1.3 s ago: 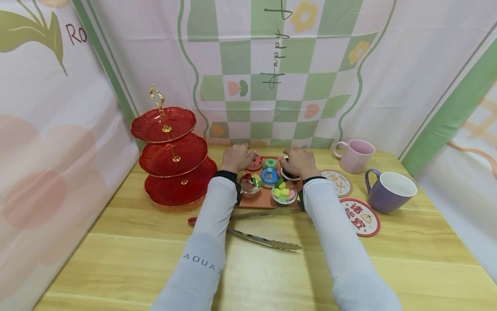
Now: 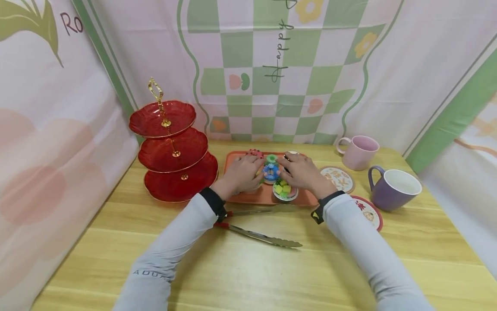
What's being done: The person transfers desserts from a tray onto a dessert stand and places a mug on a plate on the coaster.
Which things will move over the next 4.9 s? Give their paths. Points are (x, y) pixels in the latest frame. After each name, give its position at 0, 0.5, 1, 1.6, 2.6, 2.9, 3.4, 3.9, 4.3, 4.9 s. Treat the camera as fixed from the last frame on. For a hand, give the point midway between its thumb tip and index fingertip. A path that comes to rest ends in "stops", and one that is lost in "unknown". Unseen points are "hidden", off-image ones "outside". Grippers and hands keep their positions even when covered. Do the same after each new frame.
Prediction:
left hand: (274, 167) (273, 181) (269, 198) (257, 214) (237, 225) (237, 226) (236, 226) (238, 226) (238, 225) (235, 223)
right hand: (286, 166) (286, 174) (289, 183) (295, 197) (308, 214) (310, 214) (311, 214) (313, 214) (318, 210) (326, 201)

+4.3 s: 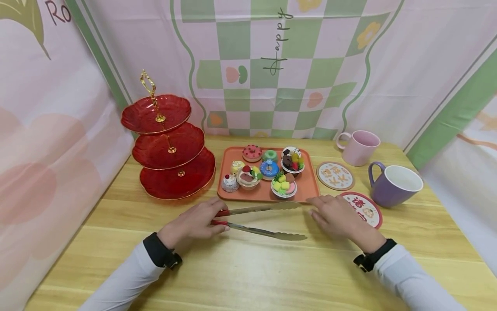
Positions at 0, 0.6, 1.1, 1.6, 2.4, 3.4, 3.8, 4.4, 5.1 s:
metal tongs with red handle: (245, 219) (243, 217) (242, 213) (233, 205) (233, 205) (241, 205) (241, 206) (238, 206) (226, 214)
cupcake with yellow and green fruit: (283, 187) (283, 187) (283, 187) (283, 187) (283, 187) (283, 186) (283, 186) (284, 187) (278, 199)
left hand: (236, 224) (232, 221) (230, 219) (225, 216) (229, 217) (238, 218) (238, 218) (235, 219) (221, 225)
right hand: (317, 207) (325, 199) (327, 197) (328, 202) stops

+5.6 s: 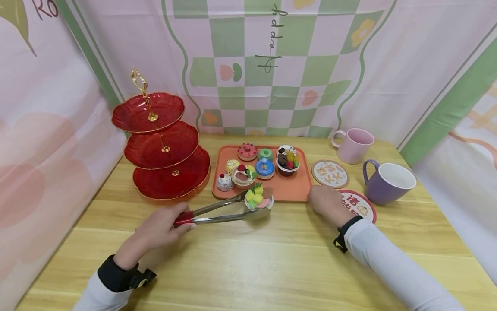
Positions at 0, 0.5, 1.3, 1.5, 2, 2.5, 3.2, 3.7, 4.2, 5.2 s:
metal tongs with red handle: (205, 215) (191, 215) (180, 208) (175, 203) (166, 194) (165, 191) (165, 184) (166, 184) (165, 187) (160, 196)
cupcake with yellow and green fruit: (259, 200) (246, 200) (229, 182) (223, 175) (207, 160) (202, 159) (197, 156) (196, 155) (194, 159) (193, 160)
left hand: (199, 225) (188, 225) (174, 219) (170, 215) (161, 208) (160, 207) (161, 199) (164, 199) (165, 202) (159, 212)

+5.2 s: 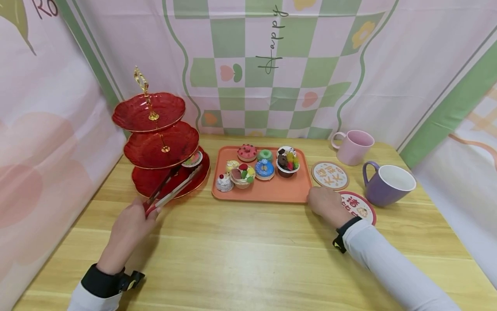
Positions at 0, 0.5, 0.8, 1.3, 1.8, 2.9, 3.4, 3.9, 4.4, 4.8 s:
metal tongs with red handle: (159, 196) (155, 204) (155, 205) (150, 209) (151, 211) (182, 213) (193, 211) (197, 204) (202, 198) (206, 195)
left hand: (159, 212) (153, 221) (153, 224) (149, 227) (149, 230) (178, 227) (188, 225) (194, 218) (202, 211) (206, 208)

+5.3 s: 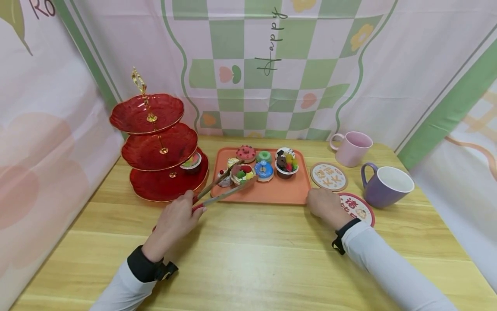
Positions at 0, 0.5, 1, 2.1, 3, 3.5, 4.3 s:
metal tongs with red handle: (207, 196) (208, 196) (209, 196) (190, 200) (170, 200) (157, 201) (136, 211)
pink cupcake with red berries: (242, 175) (243, 175) (245, 175) (228, 173) (207, 169) (194, 169) (177, 178)
left hand: (207, 209) (208, 210) (209, 210) (188, 215) (170, 213) (157, 213) (136, 225)

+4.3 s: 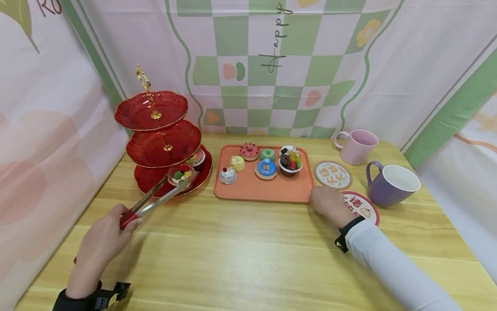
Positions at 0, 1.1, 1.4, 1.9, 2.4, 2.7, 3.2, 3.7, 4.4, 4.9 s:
metal tongs with red handle: (141, 208) (117, 205) (120, 204) (123, 207) (120, 210) (113, 214) (103, 222) (99, 229) (112, 233) (133, 224)
pink cupcake with red berries: (181, 175) (149, 174) (151, 174) (152, 175) stops
left hand: (141, 222) (118, 219) (121, 218) (123, 220) (121, 224) (114, 229) (102, 236) (96, 244) (109, 250) (130, 239)

